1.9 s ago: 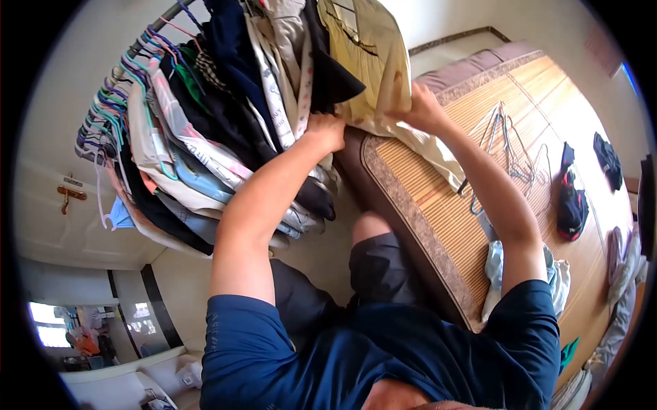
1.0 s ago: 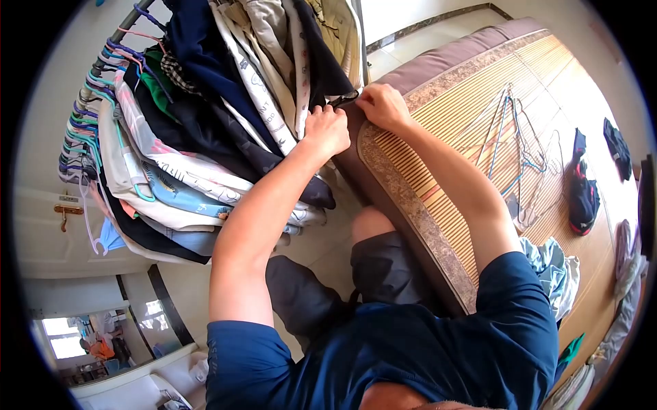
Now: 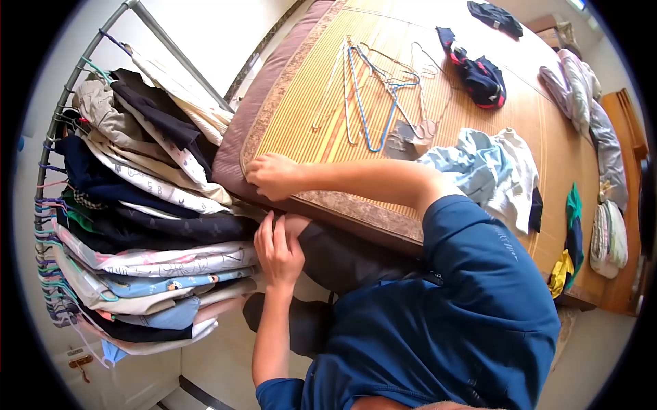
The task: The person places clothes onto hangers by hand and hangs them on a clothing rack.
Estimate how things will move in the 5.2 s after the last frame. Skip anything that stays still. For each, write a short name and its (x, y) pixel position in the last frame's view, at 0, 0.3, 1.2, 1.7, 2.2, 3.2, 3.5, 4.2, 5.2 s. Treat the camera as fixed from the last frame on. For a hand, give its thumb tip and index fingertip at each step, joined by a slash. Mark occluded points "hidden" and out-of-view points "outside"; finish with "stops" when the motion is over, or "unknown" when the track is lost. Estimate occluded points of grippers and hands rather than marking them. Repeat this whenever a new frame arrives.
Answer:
light blue patterned shirt: (467, 166) (467, 166) (467, 166) (435, 234) (344, 299) (321, 380) (322, 347) (261, 378) (358, 320)
left hand: (289, 231)/(281, 217) (294, 272)/(284, 261) (364, 314)/(357, 307) (353, 316)/(356, 302) (356, 326)/(353, 312) (325, 395)/(316, 384) (297, 378)/(289, 366) outside (350, 355)/(334, 360)
right hand: (262, 193)/(257, 183) (300, 223)/(293, 212) (439, 216)/(432, 207) (435, 277)/(433, 279) (367, 318)/(362, 293) (338, 356)/(299, 356) (319, 326)/(310, 319) (285, 341)/(274, 342) (401, 295)/(382, 293)

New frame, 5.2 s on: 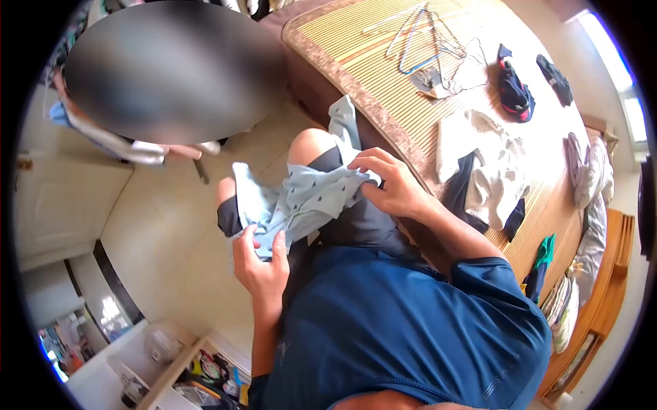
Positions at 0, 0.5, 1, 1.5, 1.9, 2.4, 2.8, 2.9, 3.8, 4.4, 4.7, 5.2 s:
light blue patterned shirt: (308, 197) (315, 187) (313, 184) (313, 182) (315, 186) (308, 192) (302, 195) (303, 196) (307, 195) (280, 218) (281, 218) (281, 225)
gray wire hanger: hidden hidden hidden (447, 22) (471, 24) (454, 57) (450, 56) (454, 61) (475, 77) (386, 59) (352, 106) (349, 133)
white wire hanger: (392, 23) (392, 23) (392, 23) (392, 23) (406, 31) (398, 76) (384, 72) (381, 72) (381, 72) hidden hidden hidden
left hand: (278, 233)/(258, 230) (283, 218)/(262, 213) (271, 220)/(263, 214) (263, 213)/(263, 211) (263, 218)/(262, 216) (260, 222)/(258, 220) (257, 228)/(256, 224) (258, 228)/(256, 224) (260, 229)/(257, 224) (264, 242)/(251, 241) (274, 247)/(265, 245) (258, 235)/(254, 236)
right hand: (370, 184)/(353, 168) (408, 70)/(407, 64) (435, 35)/(434, 29) (437, 27)/(440, 31) (445, 39)/(443, 42) (435, 72)/(434, 76) (443, 73)/(440, 75) (444, 80)/(442, 82) (476, 99)/(475, 99) (460, 71)/(445, 66) (412, 113)/(399, 117) (405, 163)/(397, 167)

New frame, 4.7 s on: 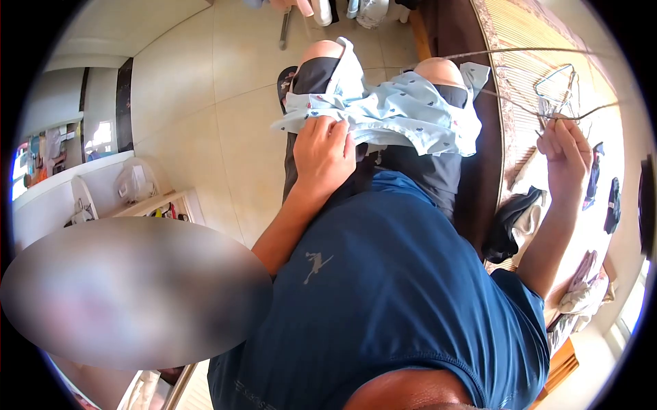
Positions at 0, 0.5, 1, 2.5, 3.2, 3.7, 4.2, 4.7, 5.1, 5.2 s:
light blue patterned shirt: (388, 111) (389, 116) (388, 115) (338, 130) (331, 135) (328, 137) (345, 135) (367, 131) (381, 126) (381, 122)
gray wire hanger: (524, 80) (517, 95) (431, 82) (348, 149) (348, 155) (309, 161) (326, 162) (357, 124) (367, 109) (367, 106)
left hand: (352, 134)/(347, 124) (350, 110)/(344, 109) (348, 104)/(345, 101) (316, 158)/(313, 133) (271, 148)/(271, 135) (294, 166)/(289, 149) (317, 165)/(315, 153) (309, 134)/(313, 129) (308, 112)/(314, 108) (310, 111)/(316, 107)
right hand: (560, 126)/(550, 119) (540, 152)/(532, 149) (498, 153)/(503, 170) (367, 160)/(380, 170) (365, 165)/(368, 166) (336, 174)/(336, 175) (337, 175)/(338, 172) (362, 168)/(381, 142) (382, 150)/(402, 140) (384, 143)/(402, 133)

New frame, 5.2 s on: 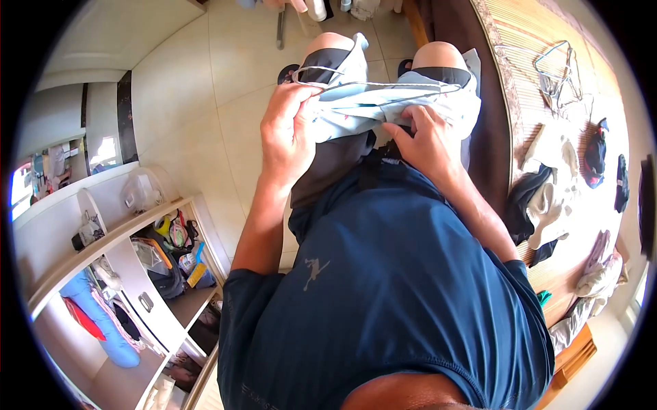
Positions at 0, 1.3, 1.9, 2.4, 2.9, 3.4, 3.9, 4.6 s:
light blue patterned shirt: (385, 105) outside outside outside outside outside (375, 5) outside
gray wire hanger: (370, 87) outside outside outside outside outside outside outside
left hand: (312, 96)/(318, 92) outside outside outside outside outside outside outside

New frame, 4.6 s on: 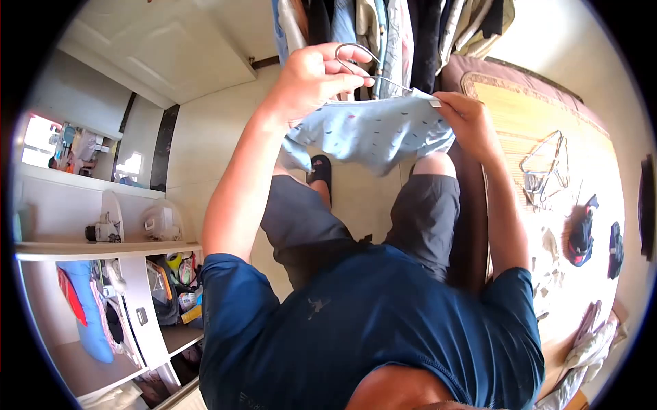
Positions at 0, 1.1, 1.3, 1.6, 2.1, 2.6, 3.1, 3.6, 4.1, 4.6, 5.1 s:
light blue patterned shirt: (372, 131) (416, 171) (479, 169) (553, 163) (598, 85) (536, 26) (525, 16) (512, 22) (508, 37) (489, 33) (495, 42)
gray wire hanger: (378, 82) (489, 80) (549, 78) (617, 103) hidden hidden outside outside outside outside hidden
left hand: (359, 78)/(369, 63) (495, 95)/(496, 79) (553, 114)/(551, 93) (604, 144)/(602, 119) (408, 99)/(408, 91) (285, 150)/(284, 149) (278, 148)/(278, 148) (277, 140)/(278, 142) (281, 138)/(282, 140) (285, 136)/(286, 138) (294, 128)/(293, 131)
right hand: (440, 106)/(435, 98) (454, 163)/(470, 158) (524, 171)/(529, 170) (602, 188)/(600, 184) unknown

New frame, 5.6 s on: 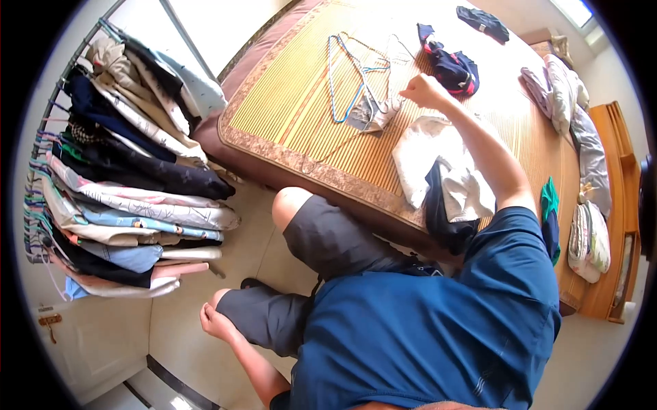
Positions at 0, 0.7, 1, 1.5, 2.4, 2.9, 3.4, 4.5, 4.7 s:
navy garment with red stars: (452, 68) (450, 66) (455, 54) (419, 67) (518, 111) stops
white garment: (443, 164) (443, 164) (443, 164) (443, 164) (452, 169) (527, 117) (524, 148) (486, 186) (486, 186)
black garment with white marks: (447, 217) (447, 217) (447, 217) (447, 217) (447, 217) (447, 217) (447, 217) (311, 258) (309, 258)
left hand: (204, 306)/(205, 303) (210, 291)/(209, 289) (212, 288)/(212, 286) (216, 282)/(214, 279) (241, 266)/(236, 263) (243, 266)/(239, 263) (244, 267)/(240, 263) (245, 299)/(238, 287) (228, 301)/(224, 287)
right hand: (402, 92)/(412, 98) (459, 74)/(461, 66) (480, 32)/(479, 34) (454, 25)/(452, 26) (493, 146)/(491, 142) (599, 101)/(595, 91) (545, 118)/(547, 108) (331, 256)/(315, 234) (379, 216)/(374, 194)

